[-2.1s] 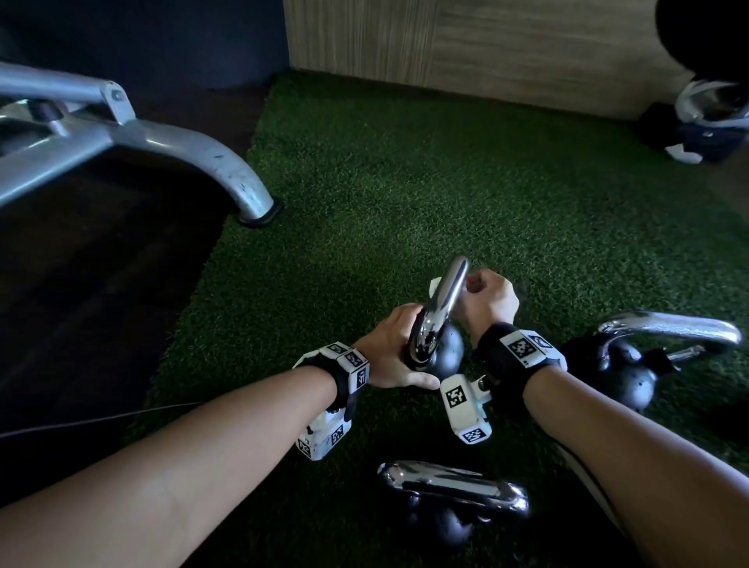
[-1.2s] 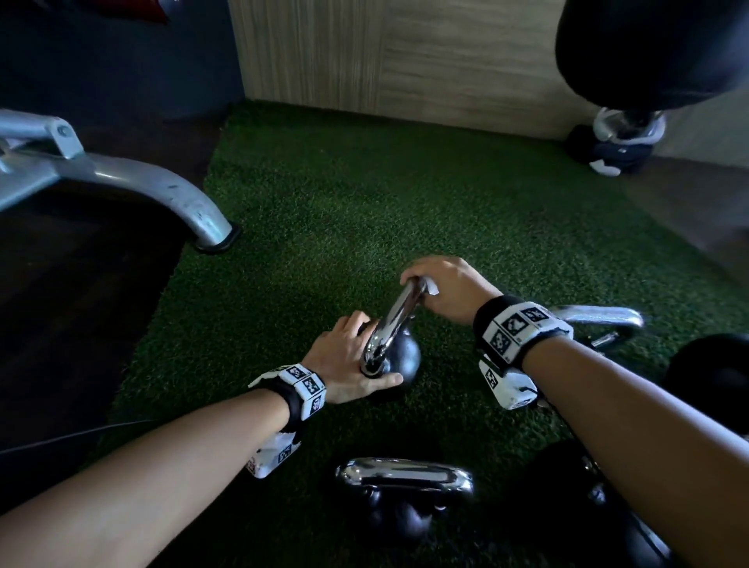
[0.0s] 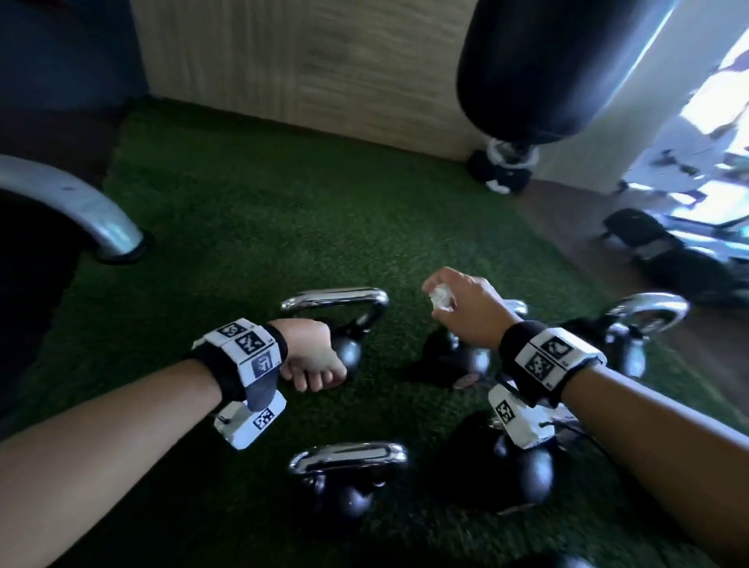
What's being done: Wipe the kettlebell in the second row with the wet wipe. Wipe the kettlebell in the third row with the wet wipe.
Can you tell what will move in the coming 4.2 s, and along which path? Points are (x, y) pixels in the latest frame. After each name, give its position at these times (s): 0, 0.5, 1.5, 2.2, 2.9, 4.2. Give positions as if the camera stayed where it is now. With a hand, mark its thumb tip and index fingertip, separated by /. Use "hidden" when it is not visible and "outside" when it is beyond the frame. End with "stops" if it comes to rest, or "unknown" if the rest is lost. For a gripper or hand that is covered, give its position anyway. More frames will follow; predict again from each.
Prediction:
white wet wipe: (441, 297) (576, 303) (513, 292) (507, 304) (528, 316) (530, 294)
left hand: (342, 368)/(324, 379) (439, 357)/(430, 361) (482, 365)/(416, 339) (470, 357)/(427, 334) (467, 361)/(428, 334) (543, 300)/(534, 295)
right hand: (440, 312)/(427, 292) (569, 320)/(562, 301) (516, 294)/(509, 284) (524, 307)/(509, 313) (530, 319)/(522, 319) (530, 294)/(544, 283)

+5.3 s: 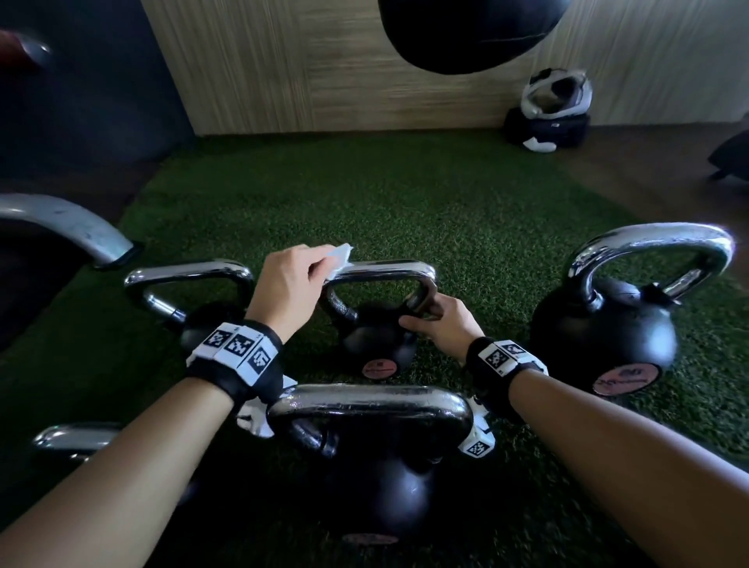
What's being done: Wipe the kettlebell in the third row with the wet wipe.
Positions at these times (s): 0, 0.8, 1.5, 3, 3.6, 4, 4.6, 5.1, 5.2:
white wet wipe: (337, 259) (331, 315) (359, 291) (375, 299) (381, 342) (345, 259) (390, 248) (410, 271) (403, 275)
left hand: (332, 253)/(338, 248) (340, 315)/(339, 327) (367, 283)/(360, 297) (373, 307)/(370, 296) (389, 355)/(379, 343) (346, 264)/(335, 254) (352, 295)/(358, 282) (413, 344)/(402, 343) (401, 344)/(384, 347)
right hand: (397, 323)/(406, 310) (400, 324)/(412, 315) (418, 335)/(401, 328) (394, 322)/(399, 307) (399, 323)/(401, 308) (387, 248)/(384, 228) (398, 256)/(396, 240) (410, 282)/(415, 271) (404, 284)/(407, 275)

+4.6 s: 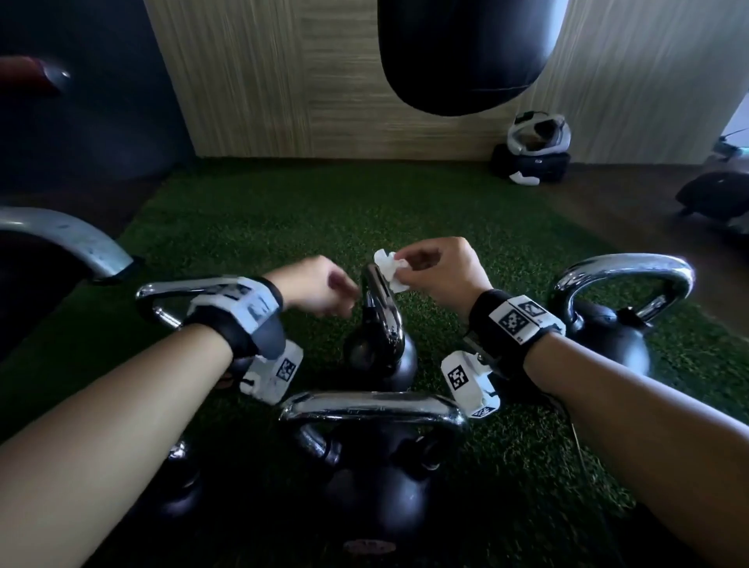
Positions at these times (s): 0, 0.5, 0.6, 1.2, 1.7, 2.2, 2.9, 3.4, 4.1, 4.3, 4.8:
white wet wipe: (391, 269) (407, 292) (401, 295) (392, 283) (392, 270) (377, 291) (378, 338) (376, 345) (380, 315) (390, 288) (395, 279)
left hand: (355, 312)/(359, 300) (410, 360)/(399, 359) (399, 360)/(382, 362) (388, 389)/(372, 349) (395, 380)/(388, 339) (391, 370)/(385, 329) (389, 367)/(391, 352) (388, 381)/(376, 361) (386, 385)/(386, 335) (391, 387)/(377, 345) (387, 389)/(374, 350)
right hand: (398, 276)/(397, 262) (407, 301)/(411, 292) (401, 303)/(404, 295) (398, 286)/(394, 296) (399, 273)/(388, 269) (388, 289)/(380, 280) (383, 337)/(378, 328) (372, 341)/(362, 345) (378, 322)/(365, 322) (382, 295)/(374, 295) (386, 286)/(395, 289)

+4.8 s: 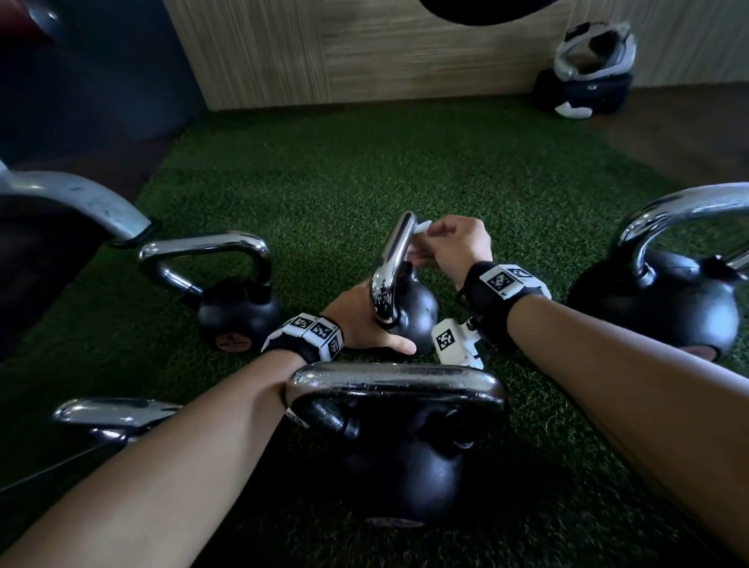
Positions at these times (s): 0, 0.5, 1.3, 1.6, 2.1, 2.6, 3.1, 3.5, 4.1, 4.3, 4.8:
white wet wipe: (421, 230) (415, 245) (411, 222) (424, 228) (443, 243) (507, 328) (393, 396) (381, 404) (461, 399) (464, 386) (495, 427)
left hand: (414, 353)/(399, 310) (415, 351)/(410, 297) (395, 309)/(375, 273) (355, 292)/(386, 237) (340, 268)/(364, 215) (294, 448)/(313, 425) (391, 483)/(377, 409) (386, 478)/(372, 407) (386, 469)/(372, 405) (385, 479)/(370, 406) (385, 470)/(367, 407)
right hand: (411, 239)/(421, 241) (408, 249)/(415, 257) (418, 232)/(398, 224) (433, 235)/(419, 232) (454, 241)/(431, 233) (502, 342)/(481, 316) (454, 378)/(410, 380) (441, 412)/(414, 415) (495, 368)/(459, 368) (499, 349)/(469, 343) (487, 448)/(486, 422)

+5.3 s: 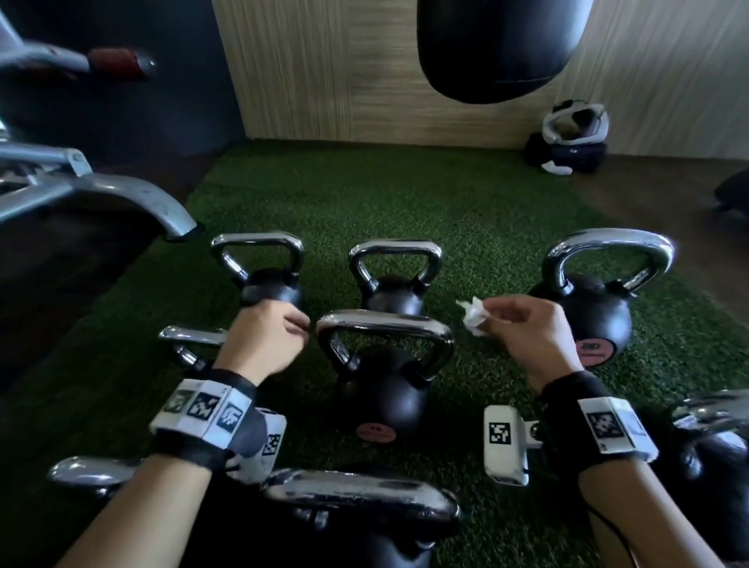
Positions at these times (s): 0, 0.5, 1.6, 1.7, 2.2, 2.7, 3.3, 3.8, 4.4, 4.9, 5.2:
white wet wipe: (473, 315) (389, 275) (349, 313) (363, 316) (322, 350) (333, 373) (362, 334) (374, 337) (380, 306) (375, 341) (372, 392)
medium black chrome-handled kettlebell: (382, 374) (382, 374) (382, 374) (382, 374) (382, 374) (383, 374) (384, 369) (390, 360) stops
left hand: (305, 338)/(309, 330) (372, 253)/(388, 267) (340, 322)/(345, 310) (348, 330)/(356, 317) (308, 337)/(318, 323) (327, 360)/(336, 351) (373, 319)/(368, 314) (374, 330)/(374, 318) (373, 302)/(375, 284) (374, 334)/(375, 326) (376, 380)/(376, 365)
right hand: (471, 322)/(480, 308) (407, 285)/(402, 274) (405, 384)/(411, 365) (404, 383)/(412, 364) (406, 384)/(411, 364) (406, 386)/(413, 363) (414, 421)/(412, 406) (378, 373)/(395, 346) (390, 375)/(396, 343) stops

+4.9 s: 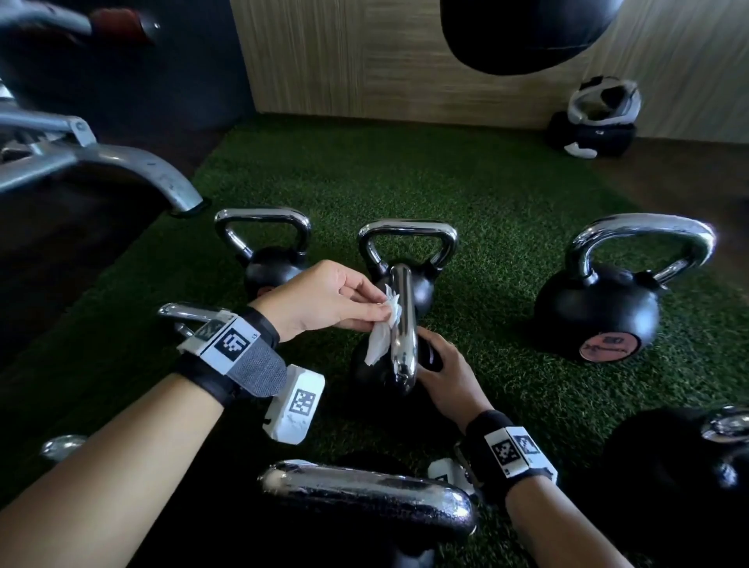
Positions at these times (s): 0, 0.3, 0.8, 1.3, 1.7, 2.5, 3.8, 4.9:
white wet wipe: (383, 326) (378, 380) (373, 403) (378, 268) (399, 274) (418, 285) (397, 279) (395, 373)
left hand: (382, 318)/(383, 310) (383, 367)/(383, 351) (388, 399)/(384, 387) (369, 248)/(367, 241) (378, 256)/(391, 263) (422, 420)/(399, 326) (397, 374)/(388, 350) (399, 414)/(409, 358)
right hand: (398, 359)/(406, 329) (398, 359)/(407, 329) (400, 362)/(409, 331) (394, 292)/(404, 247) (397, 275)/(404, 256) (410, 282)/(409, 279) (396, 279)/(401, 272) (398, 368)/(381, 361)

